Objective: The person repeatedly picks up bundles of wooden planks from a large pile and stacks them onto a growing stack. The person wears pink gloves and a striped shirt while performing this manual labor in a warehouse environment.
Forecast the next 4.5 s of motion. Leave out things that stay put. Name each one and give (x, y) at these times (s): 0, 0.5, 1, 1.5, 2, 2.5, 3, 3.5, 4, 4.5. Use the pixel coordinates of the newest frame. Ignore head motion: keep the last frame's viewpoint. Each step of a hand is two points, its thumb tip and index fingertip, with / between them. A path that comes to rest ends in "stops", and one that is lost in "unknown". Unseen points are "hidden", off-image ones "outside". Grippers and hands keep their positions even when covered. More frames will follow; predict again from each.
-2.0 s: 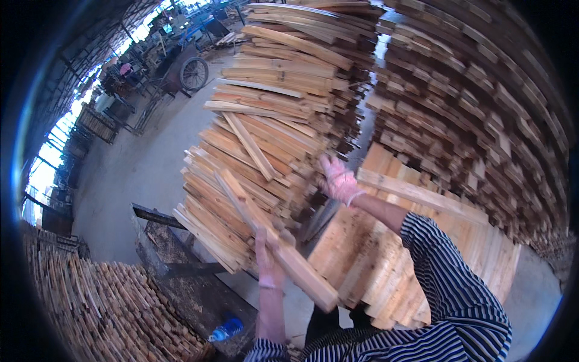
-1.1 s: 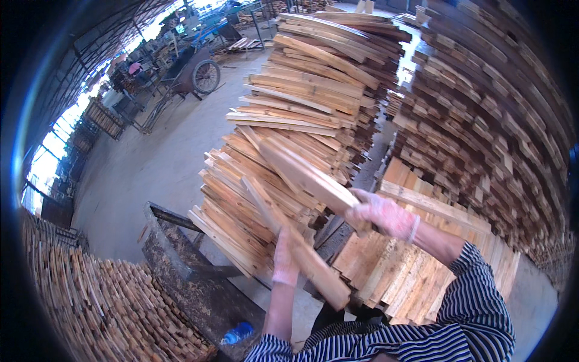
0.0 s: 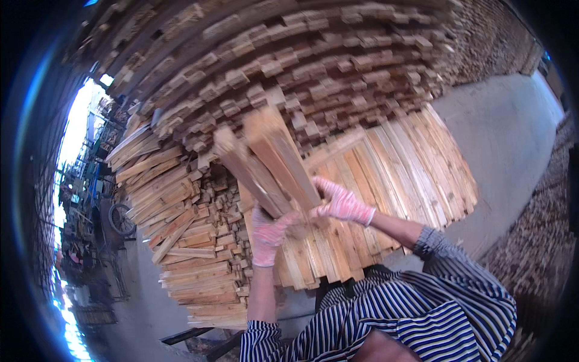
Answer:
reddish-brown wooden plank: (254, 177) (311, 260) (321, 260) (308, 268) (311, 264) stops
light tan wooden plank: (283, 161) (434, 197) (439, 201) (425, 216) (419, 218) (427, 219) stops
pale thick wooden plank: (173, 238) (173, 238) (173, 238) (173, 238) (173, 238) (173, 238) (185, 260) (179, 278) (196, 270) (295, 185)
left hand: (292, 213)/(271, 194) (313, 269)/(305, 250) (321, 268)/(317, 253) (327, 257)/(328, 251) (338, 252)/(339, 248) (264, 255)/(253, 255) (233, 250)/(237, 246) (227, 276)/(221, 273) (193, 270)/(205, 253) (296, 206)/(277, 194)
right hand: (311, 217)/(308, 181) (445, 194)/(438, 185) (433, 203)/(429, 201) (442, 205)/(435, 199) (449, 208)/(437, 193) (231, 253)/(217, 237) (213, 251)/(201, 248) (207, 276)/(196, 263) (284, 274)/(260, 252) (348, 207)/(343, 186)

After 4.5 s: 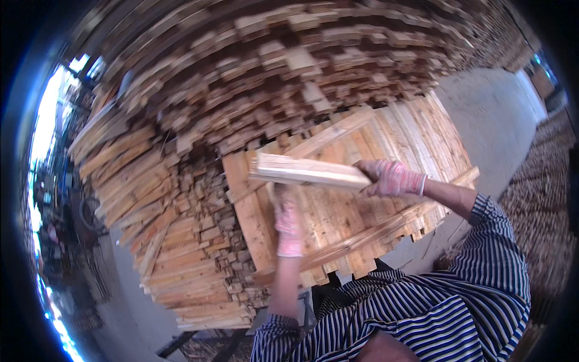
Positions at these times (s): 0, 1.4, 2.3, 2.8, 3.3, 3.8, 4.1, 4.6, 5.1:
pale thick wooden plank: (317, 174) (407, 111) (400, 123) (402, 119) (409, 117) (403, 119) (406, 119) (401, 121) (410, 114)
flat tan wooden plank: (308, 148) (309, 141) (295, 149) (311, 137) (317, 134) (312, 135) (316, 136) (293, 145) (295, 137)
left hand: (299, 194)/(273, 179) (272, 168)/(268, 147) (276, 168)/(270, 150) (283, 153)/(278, 136) (278, 160)/(275, 142) (277, 160)/(273, 141) (279, 161)/(276, 142) (283, 152)/(275, 135) (235, 274)/(221, 275)
right hand: (365, 196)/(356, 170) (411, 116)/(407, 107) (406, 128)/(402, 118) (412, 125)/(407, 113) (407, 119)/(403, 116) (406, 121)/(401, 116) (409, 119)/(404, 115) (410, 121)/(409, 108) (365, 166)/(353, 138)

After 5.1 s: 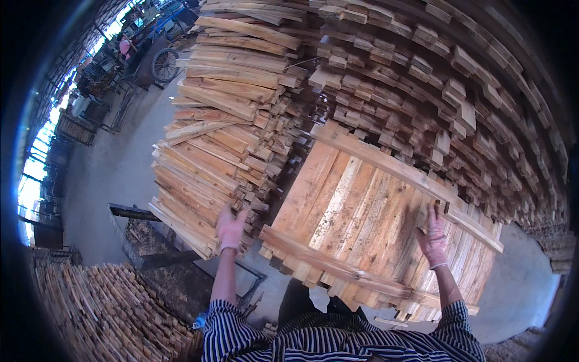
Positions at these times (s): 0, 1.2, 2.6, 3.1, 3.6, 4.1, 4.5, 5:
bundle of pale wooden planks: (201, 170) (201, 170) (192, 176) (215, 209) (239, 93) (345, 118) (386, 178) (383, 244)
left hand: (249, 211)/(235, 201) (218, 233)/(224, 235) (195, 197)/(210, 186) (208, 215)/(224, 209) (258, 181)/(254, 148) (345, 168)/(347, 142) (363, 186)/(365, 166) (380, 236)/(373, 229)
right hand: (419, 231)/(432, 204) (272, 204)/(269, 178) (191, 180)/(202, 183) (216, 223)/(234, 213) (233, 188)/(265, 118) (355, 190)/(374, 159) (386, 219)/(411, 191) (388, 254)/(398, 242)

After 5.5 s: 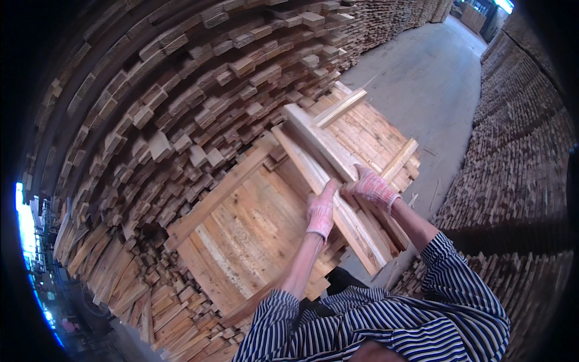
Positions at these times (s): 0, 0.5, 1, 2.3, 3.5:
bundle of pale wooden planks: (339, 186) (360, 156) (337, 167) hidden hidden
left hand: (331, 178)/(325, 189) (357, 175)/(344, 164) (235, 346)/(238, 347) (215, 356)/(214, 339) outside/(209, 350)
right hand: (341, 190)/(352, 168) (361, 146)/(365, 127) (294, 165)/(283, 143) (210, 349)/(189, 331) (188, 354)/(200, 350)

